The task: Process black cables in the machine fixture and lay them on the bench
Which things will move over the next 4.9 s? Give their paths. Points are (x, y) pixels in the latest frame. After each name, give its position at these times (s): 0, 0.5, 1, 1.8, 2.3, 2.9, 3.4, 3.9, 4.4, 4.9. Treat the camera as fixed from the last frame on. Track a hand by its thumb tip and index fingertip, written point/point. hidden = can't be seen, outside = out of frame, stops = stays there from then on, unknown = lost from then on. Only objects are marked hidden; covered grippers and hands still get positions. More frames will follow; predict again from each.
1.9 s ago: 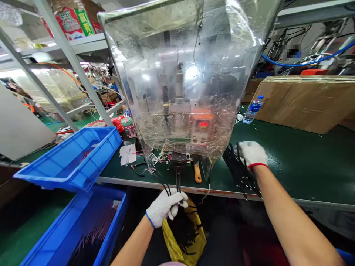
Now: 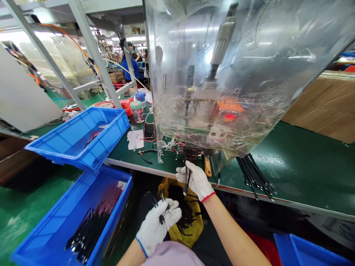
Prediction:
bunch of black cables with pink ends: (161, 209) (161, 212) (154, 210) (168, 218) (133, 228) (170, 186) (174, 179) (176, 181) (173, 180) (164, 226)
pair of black cables: (187, 180) (186, 180) (184, 183) (185, 176) (185, 176) (185, 176) (186, 174) (187, 174) (186, 171) hidden
pair of black cables: hidden hidden hidden hidden hidden hidden hidden (283, 137) (268, 169) (193, 192)
left hand: (167, 202)/(170, 201) (167, 204)/(169, 203) (166, 220)/(170, 224) (169, 233)/(167, 246) (142, 237)/(143, 240) (179, 179)/(179, 174) (189, 181)/(189, 179) (193, 189)/(195, 187) (188, 184)/(191, 191) (169, 230)/(168, 241)
right hand: (186, 161)/(183, 170) (185, 161)/(182, 169) (183, 187)/(176, 202) unknown

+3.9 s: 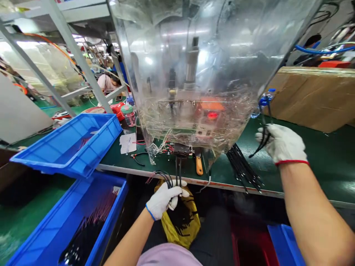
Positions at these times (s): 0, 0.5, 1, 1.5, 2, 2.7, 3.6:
bunch of black cables with pink ends: (168, 182) (164, 180) (158, 228) (161, 214) (161, 205) (152, 209) (150, 208)
pair of black cables: (264, 132) (248, 163) (183, 191) (179, 189) (179, 184) (180, 179) (178, 176)
left hand: (183, 188)/(186, 186) (178, 184)/(182, 190) (163, 231)/(163, 243) (168, 209)/(173, 213) (168, 199)/(172, 200) (158, 203)/(160, 202) (160, 218)/(162, 223)
right hand: (270, 128)/(267, 126) (235, 177)/(236, 172) (180, 186)/(182, 179) (175, 171)/(177, 168) (178, 165)/(176, 175) (177, 159)/(177, 166) (179, 178)/(173, 188)

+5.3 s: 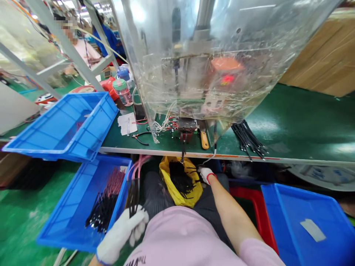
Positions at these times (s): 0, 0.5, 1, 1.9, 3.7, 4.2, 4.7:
bunch of black cables with pink ends: (134, 192) (162, 184) (147, 195) (165, 151) (159, 194) (148, 198) (109, 208)
left hand: (147, 211)/(148, 219) (171, 200)/(170, 207) (155, 212)/(154, 216) (186, 157)/(186, 159) (167, 213)/(163, 224) (153, 221)/(150, 234) (132, 220)/(134, 222)
right hand: (191, 166)/(192, 170) (182, 165)/(176, 171) (188, 167)/(189, 171) (180, 144)/(185, 152) unknown

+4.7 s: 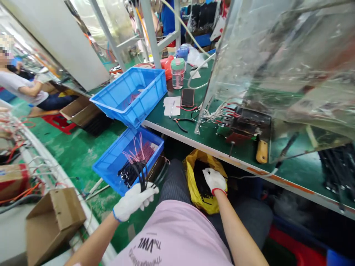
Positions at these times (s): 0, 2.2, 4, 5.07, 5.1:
yellow bag of black scraps: (203, 182) (210, 185) (206, 179) (206, 184) (206, 185)
left hand: (156, 189)/(156, 192) (200, 179)/(190, 169) unknown
right hand: (202, 168)/(202, 171) (231, 186)/(227, 185) (234, 200)/(233, 204) unknown

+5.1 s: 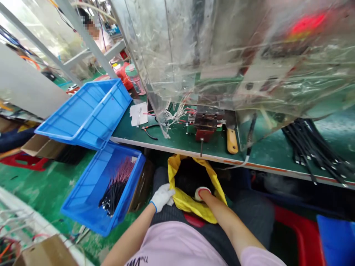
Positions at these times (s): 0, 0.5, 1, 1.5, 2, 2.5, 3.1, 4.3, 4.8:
yellow bag of black scraps: (194, 188) (196, 186) (192, 187) (192, 179) (192, 175) (190, 183) (191, 181) (193, 186) (193, 186)
left hand: (176, 192)/(175, 193) (178, 191)/(176, 192) (180, 181)/(178, 184) (171, 178)/(172, 177) (171, 160)/(172, 161) (175, 170)/(174, 170) (171, 172)/(170, 172) (162, 173)/(164, 174) (165, 179)/(167, 177)

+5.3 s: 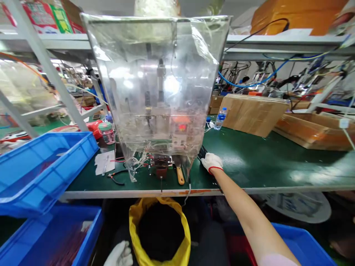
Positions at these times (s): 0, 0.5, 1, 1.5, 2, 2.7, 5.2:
pair of black cables: hidden (217, 148) (159, 202) (160, 197) (157, 191) (157, 190) hidden
left hand: (127, 241)/(126, 244) (138, 234)/(140, 230) (156, 249)/(161, 258) (162, 213)/(167, 216) (144, 226)/(148, 227) (147, 220)/(151, 222) unknown
right hand: (203, 159)/(206, 160) (202, 160)/(208, 152) (153, 200)/(155, 196) (157, 180)/(156, 188) (156, 170)/(156, 176) (156, 170)/(155, 176) unknown

